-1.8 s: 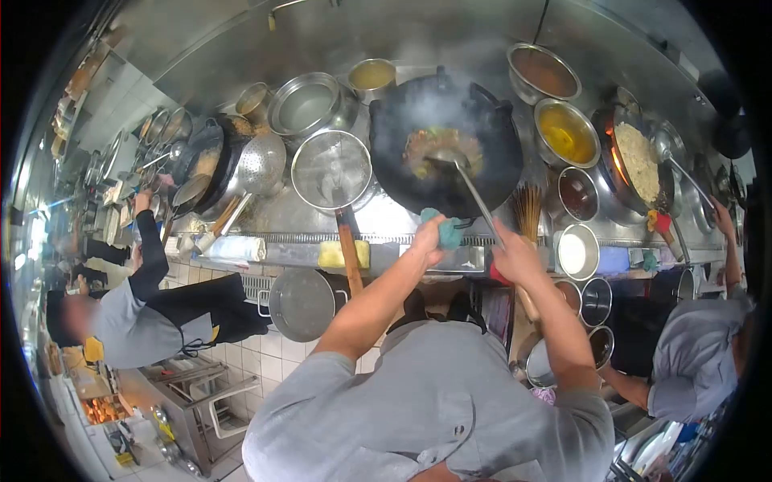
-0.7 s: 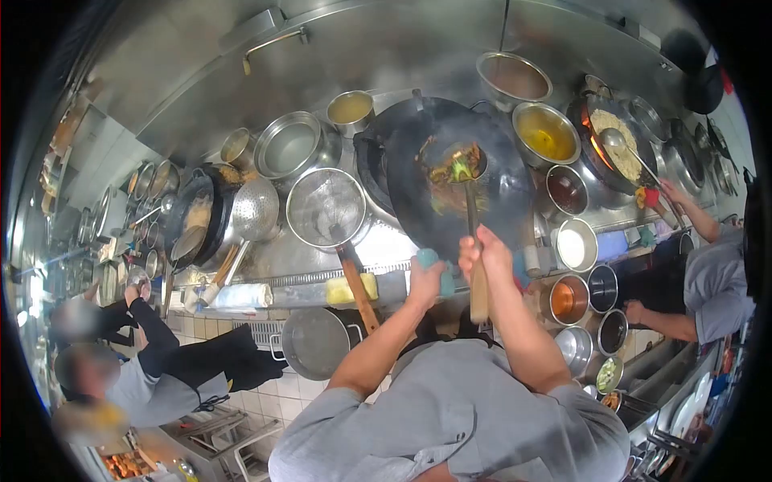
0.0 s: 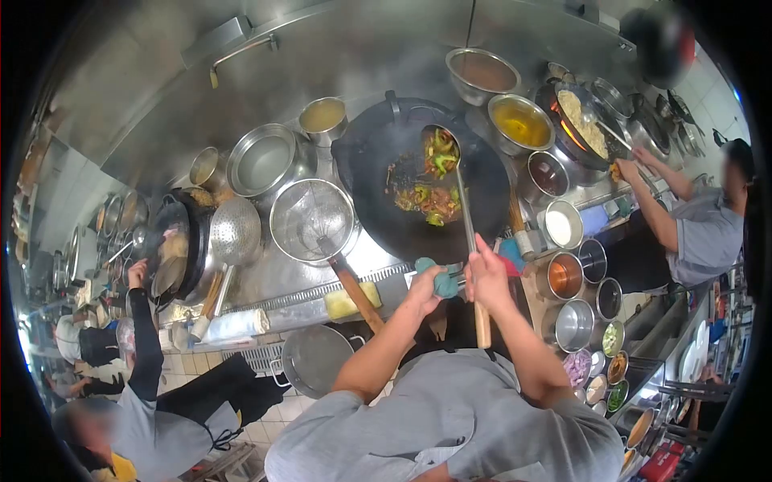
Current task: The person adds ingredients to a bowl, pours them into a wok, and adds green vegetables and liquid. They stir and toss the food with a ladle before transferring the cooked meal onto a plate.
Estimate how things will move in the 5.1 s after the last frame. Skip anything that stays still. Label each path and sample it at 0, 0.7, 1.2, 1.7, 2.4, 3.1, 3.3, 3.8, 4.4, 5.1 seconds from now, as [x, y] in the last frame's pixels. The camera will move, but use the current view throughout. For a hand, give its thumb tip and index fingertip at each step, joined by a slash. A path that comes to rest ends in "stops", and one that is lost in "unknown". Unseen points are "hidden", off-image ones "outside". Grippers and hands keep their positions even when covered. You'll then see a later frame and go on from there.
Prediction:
black wok: [428, 188] [426, 189] [435, 194] [447, 229] [464, 394] [463, 425] [462, 428] stops
long metal ladle with wooden grip: [466, 211] [457, 235] [488, 268] [550, 468] outside outside stops
teal cloth: [442, 281] [431, 279] [428, 281] [409, 270] [376, 428] [370, 448] stops
stir-fried meat and green peppers: [428, 190] [425, 186] [452, 199] [594, 412] outside outside outside outside outside outside
left hand: [444, 263]/[447, 267] [435, 266]/[441, 265] [430, 266]/[433, 268] [415, 257]/[420, 260] [387, 420]/[394, 421] [380, 445]/[381, 445] [382, 447]/[381, 447] [383, 447]/[384, 448] [383, 448]/[384, 446] [381, 446]/[381, 441]
right hand: [471, 256]/[476, 235] [488, 275]/[470, 266] [513, 308]/[503, 298] outside/[532, 479] outside outside outside outside outside outside

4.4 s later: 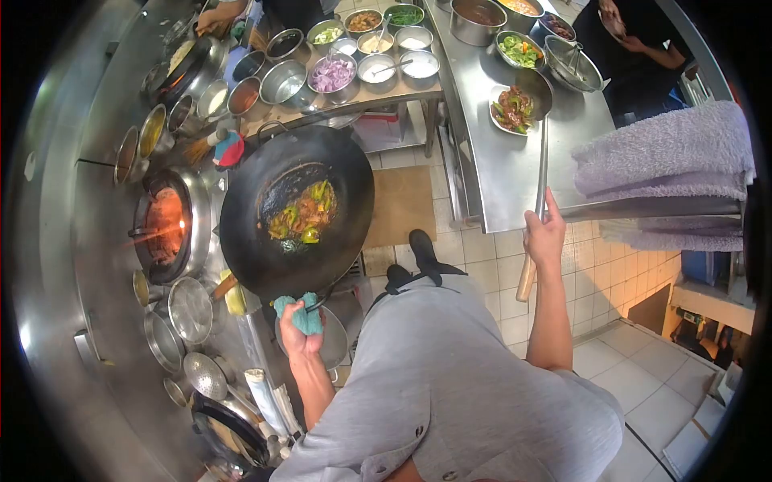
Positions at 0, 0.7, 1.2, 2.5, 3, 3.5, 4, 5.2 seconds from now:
black wok: [297, 212] [306, 215] [299, 223] [339, 212] [341, 215] [337, 217] [339, 217] [325, 223]
long metal ladle with wooden grip: [542, 171] [548, 169] [406, 209] [468, 193] [540, 171] [555, 170] [535, 172] [394, 207]
teal cloth: [303, 315] [308, 315] [322, 310] [333, 299] [335, 297] [332, 298] [334, 299] [338, 304]
left hand: [298, 302]/[302, 301] [306, 304]/[304, 302] [322, 302]/[316, 297] [333, 288]/[329, 287] [330, 285]/[333, 284] [327, 285]/[334, 284] [329, 286]/[336, 286] [338, 295]/[335, 287]
right hand: [530, 214]/[547, 189] [538, 219]/[554, 193] [425, 238]/[425, 210] [511, 250]/[500, 225] [528, 207]/[541, 191] [544, 200]/[552, 184] [522, 211]/[538, 193] [411, 236]/[411, 206]

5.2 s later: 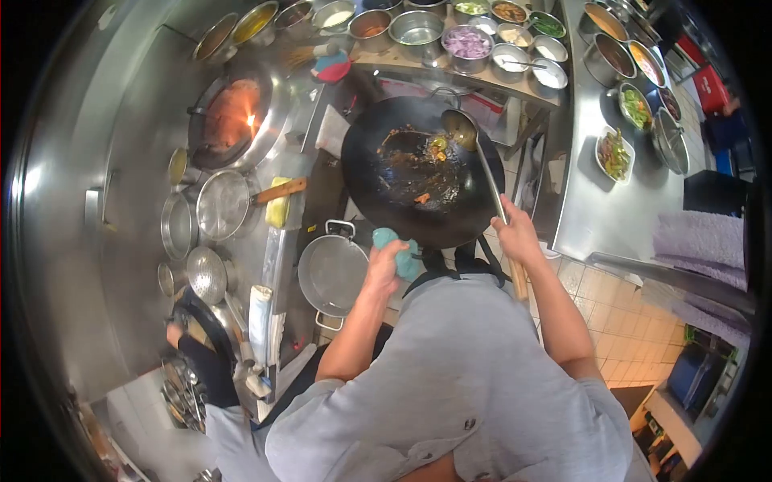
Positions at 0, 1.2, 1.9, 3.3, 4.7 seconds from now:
black wok: [422, 171] [417, 176] [404, 171] [418, 189] [415, 189]
long metal ladle with wooden grip: [491, 187] [424, 201] [449, 225] [608, 217] [629, 220]
teal cloth: [399, 254] [398, 246] [391, 243] [391, 233] [385, 236]
left hand: [405, 245]/[403, 237] [402, 239]/[398, 233] [396, 236]/[390, 230] [390, 219]/[393, 221] [387, 223]/[387, 224]
right hand: [496, 220]/[506, 193] [460, 235]/[447, 218] [482, 256]/[471, 240] [609, 277]/[609, 253] [607, 255]/[625, 242]

